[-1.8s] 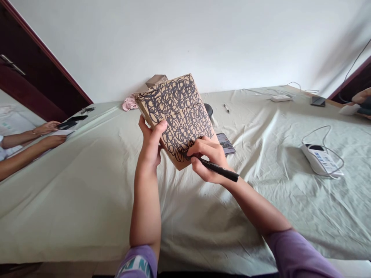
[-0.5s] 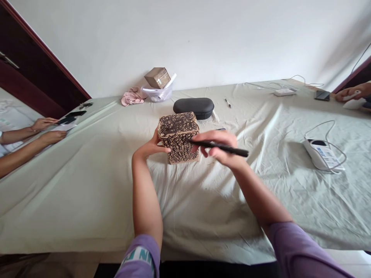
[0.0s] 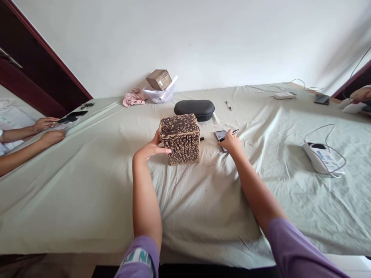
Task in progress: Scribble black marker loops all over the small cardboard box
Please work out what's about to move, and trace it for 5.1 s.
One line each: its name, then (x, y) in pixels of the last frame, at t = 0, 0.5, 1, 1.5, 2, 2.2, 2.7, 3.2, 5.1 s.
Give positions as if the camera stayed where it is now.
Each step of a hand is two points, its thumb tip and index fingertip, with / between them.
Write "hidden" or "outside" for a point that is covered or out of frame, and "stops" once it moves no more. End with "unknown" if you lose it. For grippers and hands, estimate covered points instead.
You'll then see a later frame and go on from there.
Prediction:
black marker: (230, 134) (238, 137) (227, 126) (210, 136) (213, 135) (213, 138) (206, 139) (204, 140) (201, 143)
black smartphone: (223, 140) (223, 140) (223, 140) (223, 140) (223, 140) (223, 140) (223, 140) (223, 140) (208, 143)
left hand: (172, 151)/(166, 125) (173, 152)/(167, 126) (173, 148)/(164, 123) (169, 147)/(157, 121) (166, 144)/(150, 118) (166, 144)/(151, 118) (166, 144)/(151, 119) (166, 144)/(151, 119) (164, 142)/(153, 120)
right hand: (219, 144)/(228, 134) (225, 148)/(235, 135) (216, 125)/(223, 127) (207, 146)/(205, 134) (216, 140)/(213, 136) (221, 141)/(215, 138) (214, 140)/(208, 137) (211, 142)/(206, 138) (212, 139)/(215, 139)

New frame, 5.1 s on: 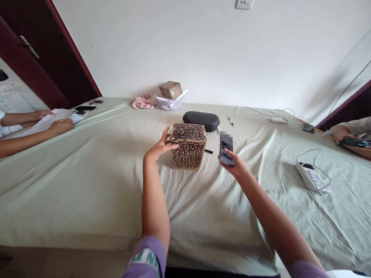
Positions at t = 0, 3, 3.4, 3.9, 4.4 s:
black smartphone: (227, 149) (207, 131) (226, 134) (227, 146) (226, 147)
left hand: (179, 145)/(169, 124) (182, 147)/(180, 134) (183, 148)/(178, 131) stops
right hand: (221, 149)/(223, 149) (214, 124)/(197, 127) (231, 130)/(220, 131) (232, 143)/(223, 143) (231, 144)/(221, 144)

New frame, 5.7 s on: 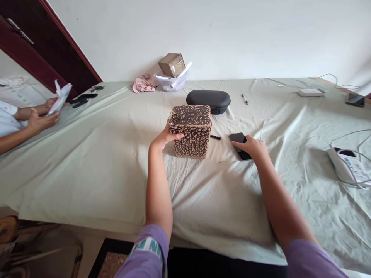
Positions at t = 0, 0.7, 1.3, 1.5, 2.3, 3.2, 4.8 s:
cardboard box with black scribbles: (191, 131) (191, 130) (191, 130) (192, 130) (191, 130) (188, 129) (184, 128)
left hand: (184, 136)/(179, 114) (184, 135)/(178, 115) (185, 134)/(177, 112) (185, 135)/(177, 111) (185, 135)/(178, 111) (183, 132)/(173, 110) (179, 129)/(167, 108)
right hand: (233, 142)/(244, 141) (231, 142)/(245, 137) (231, 142)/(247, 138) (231, 142)/(246, 138) (231, 142)/(245, 138) (215, 140)/(216, 137) (210, 139)/(210, 138)

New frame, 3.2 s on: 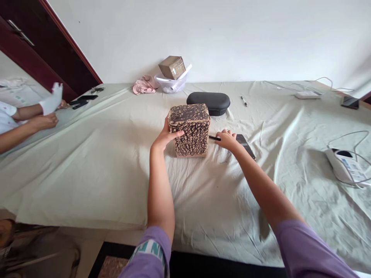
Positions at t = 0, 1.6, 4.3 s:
cardboard box with black scribbles: (189, 130) (185, 129) (234, 125)
right hand: (215, 141)/(216, 138) (210, 140)/(211, 139) (320, 123)/(266, 78)

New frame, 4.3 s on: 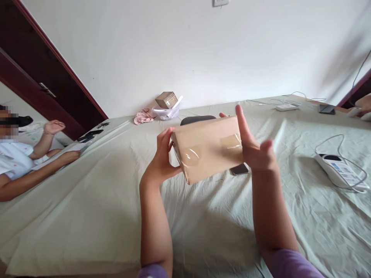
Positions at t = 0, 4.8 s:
cardboard box with black scribbles: (208, 148) (192, 126)

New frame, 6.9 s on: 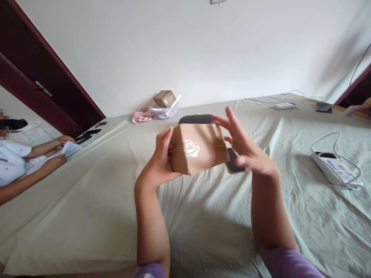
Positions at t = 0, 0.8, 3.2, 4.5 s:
cardboard box with black scribbles: (198, 148) (200, 126) (155, 129) hidden
black marker: hidden (211, 159) (197, 155) (220, 163)
left hand: (191, 171)/(172, 126) (195, 176)/(175, 124) (166, 149)/(140, 128) unknown
right hand: (225, 159)/(223, 106) (237, 125)/(213, 120) (205, 160)/(200, 154) (193, 163)/(196, 167)

